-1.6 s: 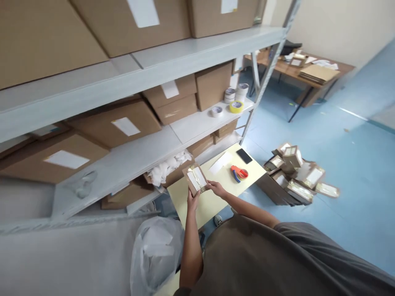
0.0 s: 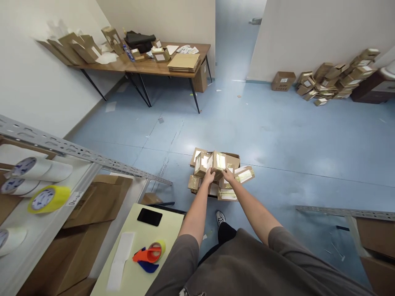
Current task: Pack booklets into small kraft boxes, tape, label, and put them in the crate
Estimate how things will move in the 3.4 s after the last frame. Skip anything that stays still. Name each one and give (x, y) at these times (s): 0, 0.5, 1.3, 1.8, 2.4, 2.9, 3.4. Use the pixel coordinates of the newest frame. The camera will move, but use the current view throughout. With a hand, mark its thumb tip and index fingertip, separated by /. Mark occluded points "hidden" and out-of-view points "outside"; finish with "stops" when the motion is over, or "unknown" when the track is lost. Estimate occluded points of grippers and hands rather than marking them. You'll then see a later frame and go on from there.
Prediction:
small labeled kraft box: (217, 163) (204, 168) (218, 174) stops
orange and blue tape dispenser: (149, 256) (149, 256) (154, 260) (167, 235) (137, 254) outside outside
left hand: (216, 171)/(211, 166) (201, 181)/(197, 173) outside outside outside outside outside
right hand: (222, 171)/(222, 168) (207, 181)/(207, 173) (119, 290)/(114, 280) (157, 263)/(160, 254) (126, 289)/(123, 273) outside outside

